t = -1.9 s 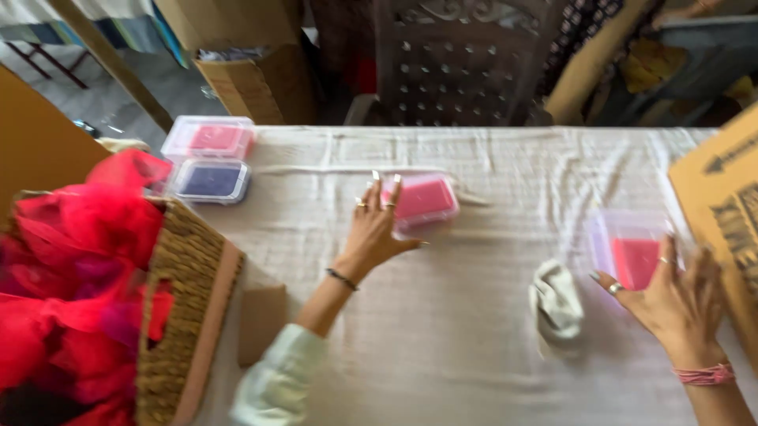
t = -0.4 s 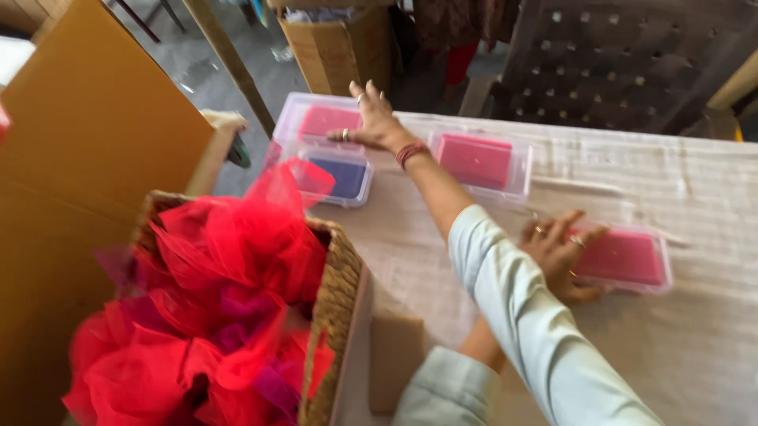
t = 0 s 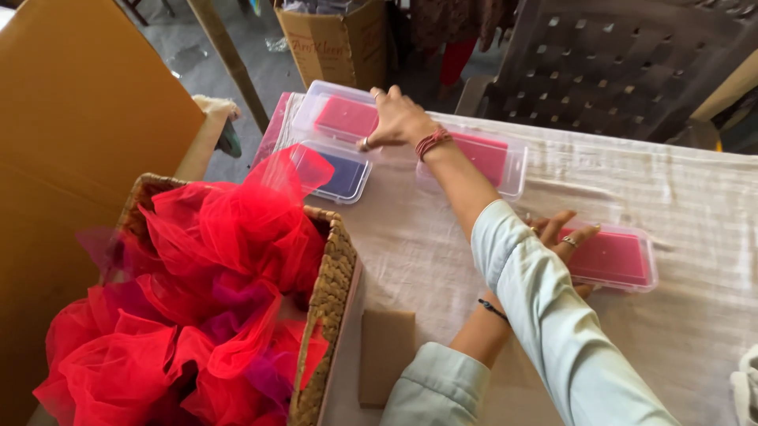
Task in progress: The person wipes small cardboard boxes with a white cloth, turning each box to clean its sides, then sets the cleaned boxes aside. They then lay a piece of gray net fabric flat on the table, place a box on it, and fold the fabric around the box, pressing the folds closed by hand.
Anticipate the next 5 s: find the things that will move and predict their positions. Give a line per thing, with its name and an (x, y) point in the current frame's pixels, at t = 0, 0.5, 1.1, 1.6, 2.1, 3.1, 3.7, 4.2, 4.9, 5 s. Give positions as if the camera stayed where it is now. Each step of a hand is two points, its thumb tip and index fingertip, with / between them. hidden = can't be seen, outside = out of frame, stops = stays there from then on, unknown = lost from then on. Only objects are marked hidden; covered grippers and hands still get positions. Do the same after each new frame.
large clear plastic box with pink contents: (476, 161) (476, 161) (476, 161) (438, 169) (377, 147) stops
large clear plastic box with pink contents: (341, 116) (422, 114) (468, 151) (441, 134) (379, 114) stops
small clear plastic box with blue contents: (336, 173) (336, 173) (336, 173) (336, 173) (336, 173) (483, 175) (469, 159) stops
small clear plastic box with pink contents: (605, 257) (605, 257) (605, 257) (605, 257) (605, 257) (605, 257) (605, 257) (625, 248) (544, 142) (514, 139)
white cloth: (747, 385) (747, 385) (747, 385) (747, 385) (747, 385) hidden hidden outside (732, 365) (730, 360)
left hand: (596, 290)/(595, 229) (584, 282)/(579, 228) (579, 278)/(578, 220) (579, 279)/(569, 225) (593, 261)/(603, 226) (586, 278)/(574, 235) (584, 288)/(596, 222) (587, 282)/(607, 226) (517, 178)/(534, 150) (486, 165)/(505, 135)
right hand: (359, 150)/(375, 87) (463, 158)/(446, 88) (498, 205)/(500, 123) (474, 187)/(459, 114) (414, 170)/(403, 70) (502, 209)/(494, 177) (572, 180)/(575, 147) outside (745, 398)/(746, 360) (741, 394)/(744, 359)

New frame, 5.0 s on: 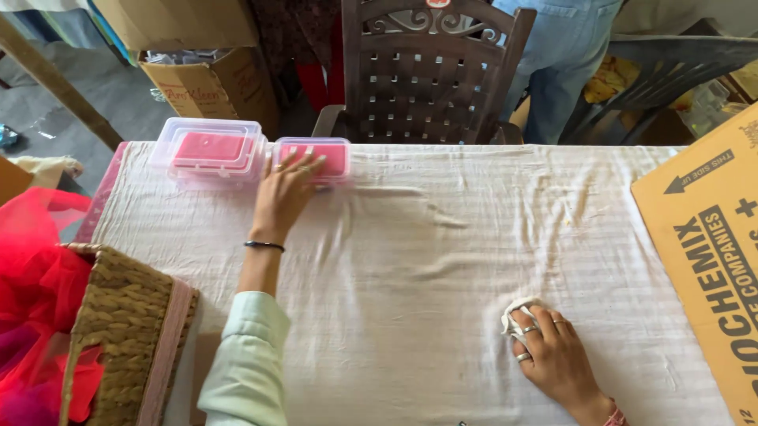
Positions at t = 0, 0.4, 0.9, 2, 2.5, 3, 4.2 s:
small clear plastic box with pink contents: (311, 159) (303, 152) (302, 155) (302, 181) stops
white cloth: (520, 316) (520, 315) (522, 319) (517, 382) (530, 411) outside outside
small flat brown cardboard box: (205, 367) (205, 367) (205, 367) (205, 367) (210, 360) (429, 322) (420, 338)
left hand: (315, 182)/(323, 156) (300, 169)/(304, 150) (295, 178)/(305, 153) (426, 365)/(415, 314) (246, 364)/(194, 340) (403, 307)/(432, 300) (385, 312)/(434, 319)
right hand: (520, 341)/(517, 312) (519, 340)/(518, 310) (520, 342)/(518, 313) (526, 346)/(522, 324) (525, 349)/(521, 327) (470, 356)/(466, 327) (444, 367)/(438, 342)

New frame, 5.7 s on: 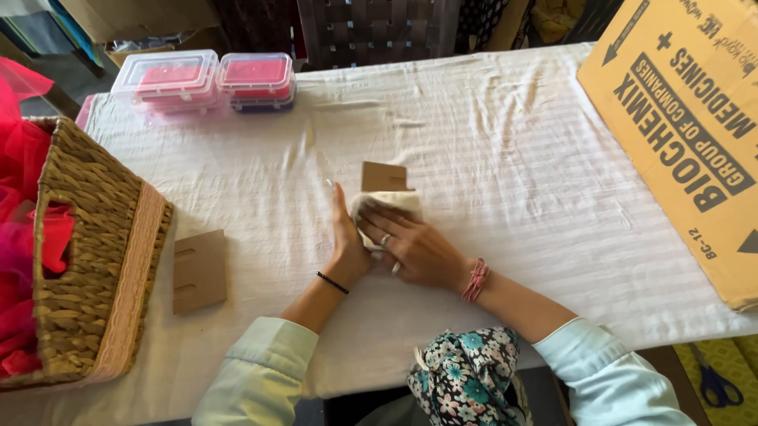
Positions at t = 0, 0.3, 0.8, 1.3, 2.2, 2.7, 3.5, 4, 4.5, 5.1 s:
white cloth: (386, 213) (403, 187) (398, 194) (391, 196) (408, 186) (362, 204) (397, 174) (392, 176) (389, 184) (395, 188)
small flat brown cardboard box: (384, 189) (382, 203) (383, 190) (384, 182) (385, 196) (356, 186) (375, 212) (376, 211) (369, 199) (374, 201)
left hand: (337, 185)/(388, 193) (351, 184)/(398, 187) (357, 187)/(393, 190) (350, 188)/(387, 186) (367, 190)/(367, 175) (337, 186)/(388, 180) (343, 189)/(386, 188) (350, 189)/(382, 183) (350, 187)/(385, 185) (358, 189)/(360, 174)
right hand: (386, 242)/(361, 211) (400, 221)/(385, 188) (393, 224)/(382, 199) (393, 227)/(371, 199) (411, 195)/(405, 163) (380, 242)/(351, 209) (393, 214)/(384, 187) (392, 218)/(382, 192) (387, 227)/(375, 198) (399, 220)/(387, 203)

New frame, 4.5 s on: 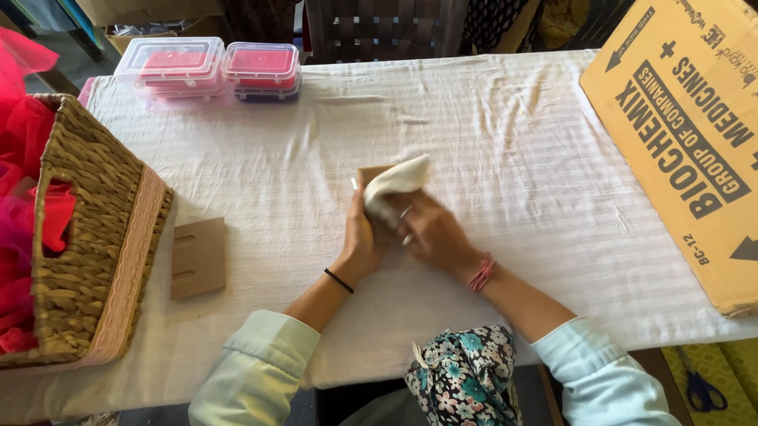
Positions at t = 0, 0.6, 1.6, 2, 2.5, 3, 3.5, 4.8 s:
white cloth: (397, 182) (401, 187) (405, 175) (390, 203) (384, 195) (395, 164) (409, 158) (396, 178)
small flat brown cardboard box: (375, 196) (380, 199) (394, 202) (377, 184) (378, 184) (389, 221) (407, 218) (386, 214)
left hand: (357, 184)/(391, 184) (364, 187)/(366, 172) (361, 194)/(401, 189) (360, 182)/(407, 183) (353, 185)/(409, 184) (355, 185)/(397, 184) (375, 187)/(406, 204) (370, 200)/(385, 187)
right hand: (393, 224)/(382, 195) (404, 218)/(393, 202) (407, 211)/(406, 176) (392, 236)/(381, 213) (394, 239)/(380, 213) (396, 214)/(386, 190) (419, 203)/(402, 167) (404, 213)/(398, 178)

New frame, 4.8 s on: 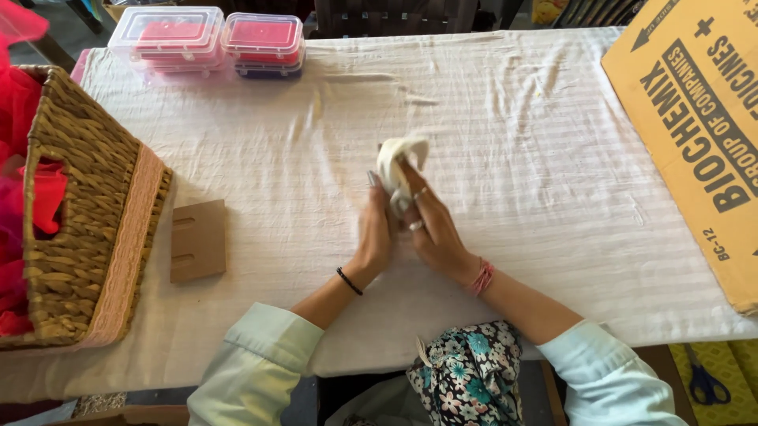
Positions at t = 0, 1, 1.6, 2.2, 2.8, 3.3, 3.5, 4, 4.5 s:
white cloth: (400, 162) (401, 153) (414, 152) (429, 159) (396, 173) (395, 176) (428, 148) (442, 153) (402, 168)
small flat brown cardboard box: (390, 199) (399, 200) (401, 196) (407, 178) (386, 159) (405, 161) (421, 224) (438, 211) (385, 197)
left hand: (374, 185)/(389, 171) (370, 183)/(390, 177) (371, 179)/(390, 178) (394, 185)/(393, 163) (370, 174)/(401, 172) (358, 173)/(408, 182) (401, 194)/(416, 202) (428, 206)/(434, 205) (379, 182)/(399, 190)
right hand: (408, 200)/(403, 163) (419, 189)/(406, 161) (423, 184)/(417, 155) (421, 191)/(413, 174) (410, 214)/(385, 190) (398, 222)/(384, 204) (421, 188)/(414, 163) (460, 143)/(455, 156) (411, 203)/(404, 197)

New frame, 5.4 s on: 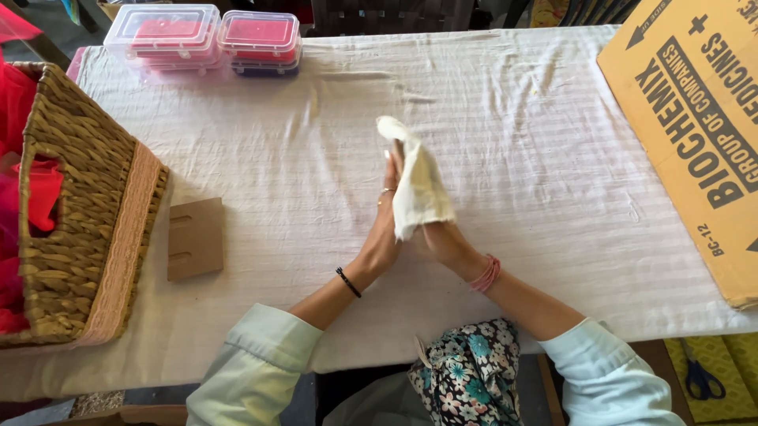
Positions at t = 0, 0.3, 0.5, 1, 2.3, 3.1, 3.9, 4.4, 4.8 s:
white cloth: (416, 183) (417, 189) (397, 194) (387, 189) (405, 149) (401, 147) (437, 159) (415, 186) (412, 178)
small flat brown cardboard box: (397, 160) (392, 168) (366, 162) hidden (396, 208) (389, 206) (421, 202) (386, 166) (381, 173)
left hand: (402, 193)/(382, 156) (406, 196)/(386, 156) (366, 175)/(357, 152) (371, 191)/(400, 191) (359, 178)/(406, 179) (373, 180)/(404, 177) (403, 188)/(416, 187) (377, 178)/(384, 171) (380, 190)/(363, 169)
right hand: (399, 210)/(408, 171) (401, 203)/(420, 158) (390, 224)/(397, 191) (393, 216)/(378, 193) (416, 194)/(405, 169) (415, 206)/(397, 189) (441, 158)/(435, 161) (422, 181)/(409, 172) (415, 188)/(401, 176)

